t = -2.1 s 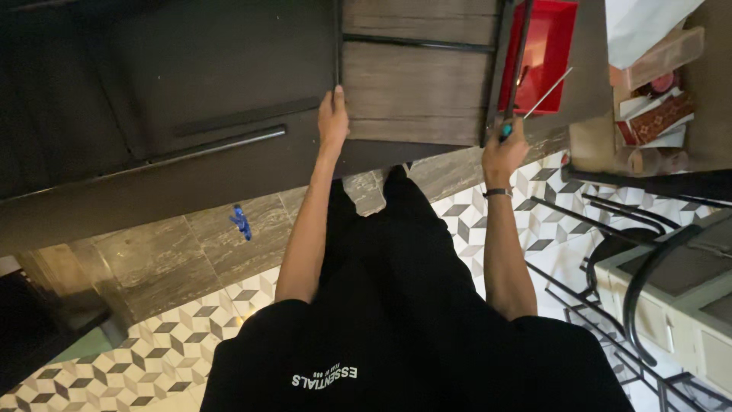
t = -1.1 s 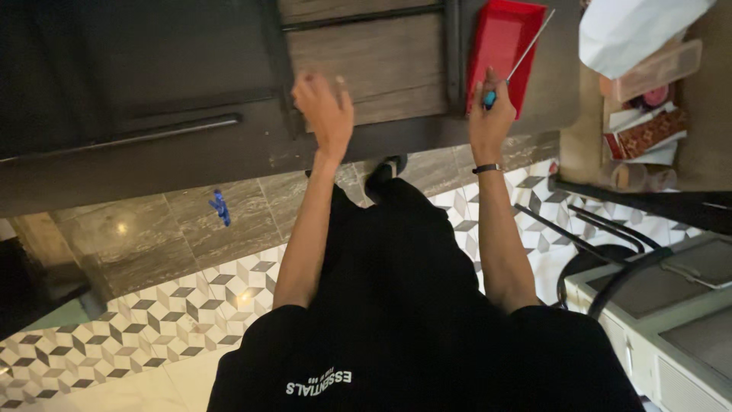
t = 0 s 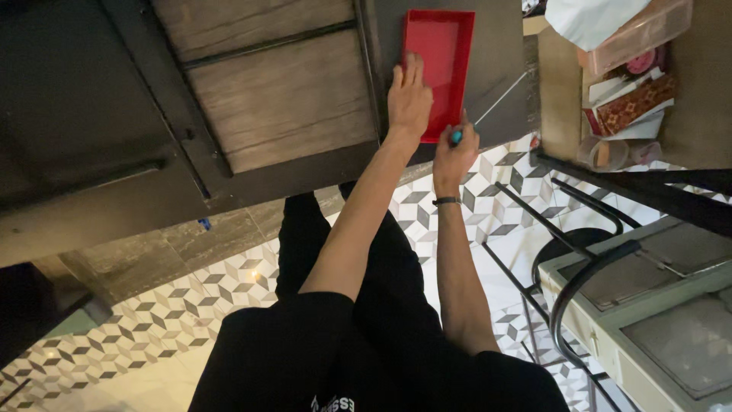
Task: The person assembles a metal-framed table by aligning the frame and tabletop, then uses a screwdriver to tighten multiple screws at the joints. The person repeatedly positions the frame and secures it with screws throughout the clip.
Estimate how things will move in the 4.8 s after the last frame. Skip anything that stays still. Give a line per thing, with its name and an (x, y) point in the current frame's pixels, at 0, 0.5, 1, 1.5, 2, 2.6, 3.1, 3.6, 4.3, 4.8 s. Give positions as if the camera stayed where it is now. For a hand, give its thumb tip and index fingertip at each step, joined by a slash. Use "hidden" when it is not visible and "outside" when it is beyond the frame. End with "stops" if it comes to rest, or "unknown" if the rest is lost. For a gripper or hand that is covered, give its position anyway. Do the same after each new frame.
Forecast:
wooden tabletop with black metal frame: (270, 48) (270, 48) (270, 48) (270, 48) (280, 23) (306, 18) (285, 13) (262, 9) (262, 23) (262, 27)
teal and black T-handle screwdriver: (464, 132) (465, 129) (434, 125) (257, 144) (192, 128) (182, 127) (197, 142) (230, 164) (269, 170) (307, 146)
small dark screw: hidden hidden (379, 80) (138, 68) outside outside outside (114, 27) (142, 73) (170, 98)
left hand: (420, 99)/(416, 91) (424, 90)/(418, 80) (383, 91)/(375, 83) (143, 77)/(139, 71) outside outside outside (107, 27)/(111, 20) (136, 73)/(140, 69) (166, 95)/(166, 93)
right hand: (448, 128)/(462, 110) (454, 131)/(456, 116) (421, 124)/(429, 108) (240, 146)/(234, 122) (185, 135)/(182, 129) (176, 130)/(172, 111) (191, 141)/(190, 137) (218, 167)/(216, 158) (256, 174)/(265, 175) (293, 160)/(304, 149)

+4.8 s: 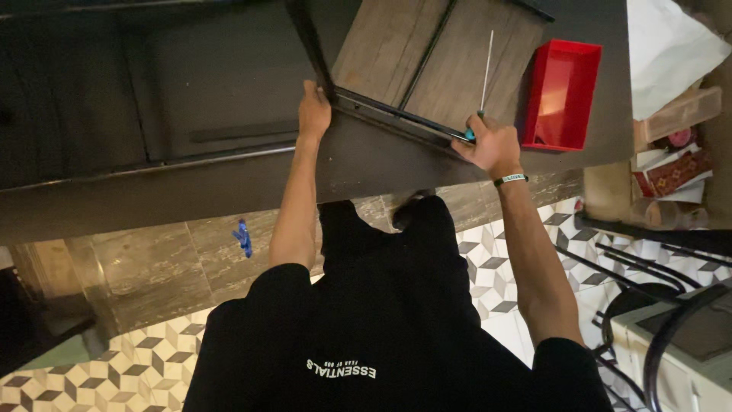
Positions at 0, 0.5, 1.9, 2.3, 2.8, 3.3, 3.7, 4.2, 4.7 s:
wooden tabletop with black metal frame: (435, 40) (431, 47) (461, 115) stops
teal and black T-handle screwdriver: (476, 126) (488, 107) (469, 213) (467, 212) (463, 208) (461, 215) (453, 209) (408, 199) (398, 184)
small dark screw: (320, 90) (323, 90) (454, 196) (455, 201) (452, 201) (446, 204) hidden hidden hidden
left hand: (320, 87)/(317, 87) (323, 95)/(320, 92) (446, 195)/(451, 192) (446, 193)/(452, 194) (446, 192)/(449, 195) (443, 192)/(447, 194) (427, 187)/(424, 184) (395, 177)/(396, 176) (401, 181)/(399, 180)
right hand: (454, 139)/(472, 128) (460, 127)/(487, 114) (459, 218)/(460, 213) (459, 216)/(466, 207) (460, 212)/(457, 206) (451, 215)/(453, 211) (450, 214)/(468, 201) (411, 220)/(415, 201) (409, 194)/(408, 187)

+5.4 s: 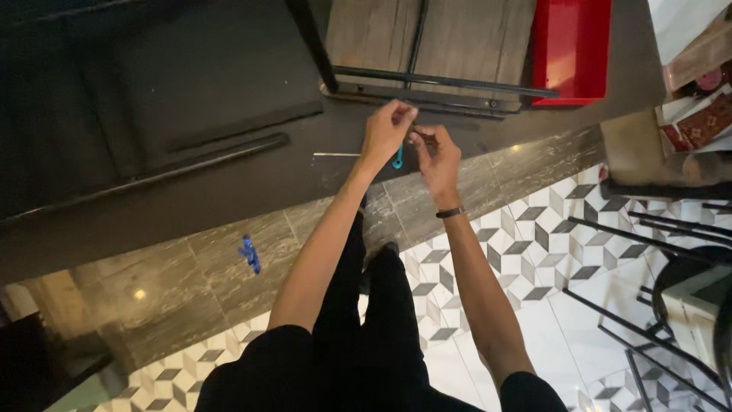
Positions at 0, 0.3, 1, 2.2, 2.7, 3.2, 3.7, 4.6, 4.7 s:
wooden tabletop with black metal frame: (423, 27) (423, 27) (418, 45) (428, 30) stops
small dark screw: (413, 125) (410, 106) (404, 106) (408, 112) (410, 105) stops
left hand: (414, 111)/(410, 109) (393, 91)/(395, 78) (409, 80)/(401, 80) (412, 90)/(405, 83) (412, 84)/(405, 77) (412, 84)/(407, 76) (410, 83)/(405, 76) stops
right hand: (414, 135)/(419, 131) (410, 123)/(415, 118) (402, 123)/(406, 119) (406, 116)/(413, 113) stops

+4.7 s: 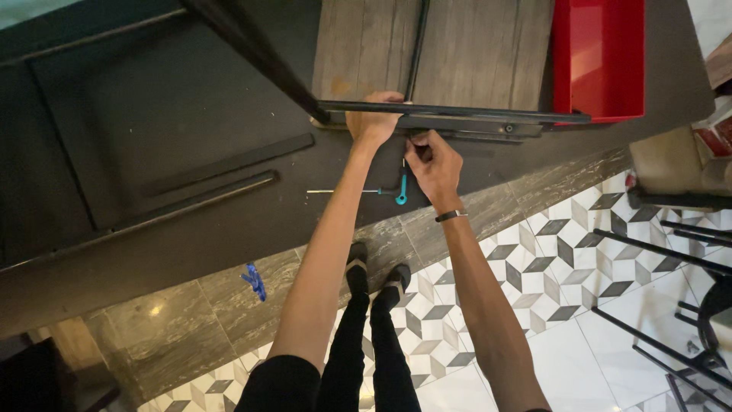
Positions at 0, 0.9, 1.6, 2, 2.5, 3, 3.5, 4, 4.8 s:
wooden tabletop with black metal frame: (422, 42) (416, 47) (416, 49) (418, 48) (416, 49) (418, 51) (417, 64) (408, 88) (399, 105)
teal and black T-handle screwdriver: (391, 191) (391, 191) (391, 191) (391, 191) (391, 191) (391, 191) (391, 191) (391, 191) (418, 257)
small dark screw: (408, 134) (402, 142) (402, 141) (403, 141) (400, 143) (402, 139) (400, 142) (394, 151) (394, 151)
left hand: (405, 103)/(398, 98) (397, 117)/(392, 105) (399, 115)/(396, 110) (401, 112)/(397, 108) (402, 113)/(394, 113) (401, 116)/(397, 115) (398, 136)/(396, 118) (393, 136)/(391, 118) (389, 138)/(386, 120)
right hand: (407, 143)/(417, 142) (403, 149)/(410, 146) (401, 147)/(409, 146) (401, 149)/(410, 148) (400, 147)/(405, 144) (401, 145)/(412, 142) (397, 149)/(413, 142) (408, 150)/(420, 146) (411, 262)/(417, 260)

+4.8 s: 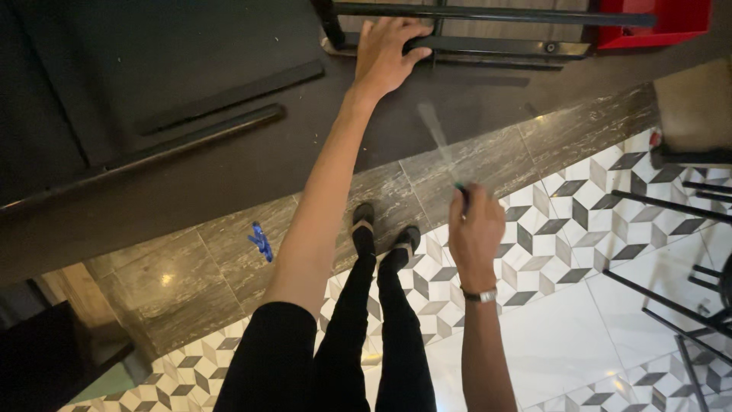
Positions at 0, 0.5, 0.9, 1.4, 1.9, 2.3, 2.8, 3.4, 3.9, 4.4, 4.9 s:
teal and black T-handle screwdriver: (463, 193) (430, 183) (431, 174) stops
right hand: (457, 196)/(463, 194) (429, 180)/(426, 183) (431, 169)/(429, 174) (430, 168)/(428, 173) (430, 169)/(428, 173) (431, 169)/(430, 173) stops

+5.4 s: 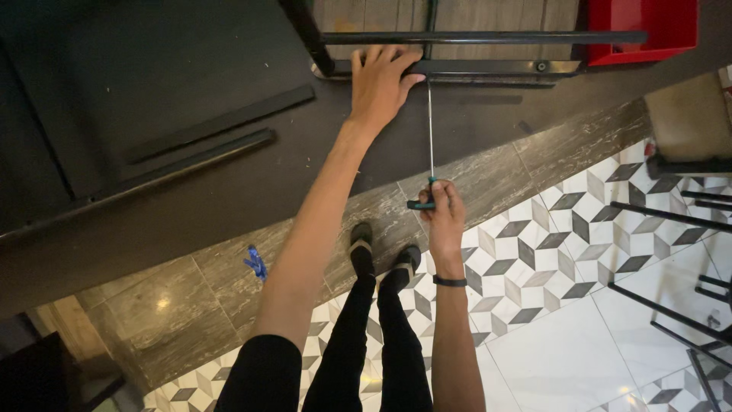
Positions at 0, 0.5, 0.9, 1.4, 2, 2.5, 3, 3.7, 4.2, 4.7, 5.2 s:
wooden tabletop with black metal frame: (435, 17) (441, 11) (437, 8) (436, 6) (440, 5) (439, 4) (443, 3) (438, 9) stops
teal and black T-handle screwdriver: (430, 197) (432, 192) (427, 191) (428, 190) (423, 190) (426, 188) (426, 186) (425, 188) (423, 190) (421, 187) (416, 187)
left hand: (422, 77)/(415, 54) (416, 76)/(420, 51) (434, 43)/(418, 53) (434, 48)/(416, 52) (432, 51)/(419, 55) (434, 48)/(422, 50) (431, 52)/(425, 47) (423, 61)/(422, 46) (421, 65)/(427, 47) (423, 62)/(427, 46) (420, 58)/(426, 41)
right hand: (438, 183)/(429, 190) (438, 182)/(429, 187) (440, 180)/(425, 182) (427, 180)/(429, 182) (430, 178)/(424, 181) (418, 201)/(435, 180) (446, 189)/(428, 187) (409, 201)/(431, 189) (426, 195)/(444, 187) (417, 208)/(427, 186) (411, 190)/(408, 178)

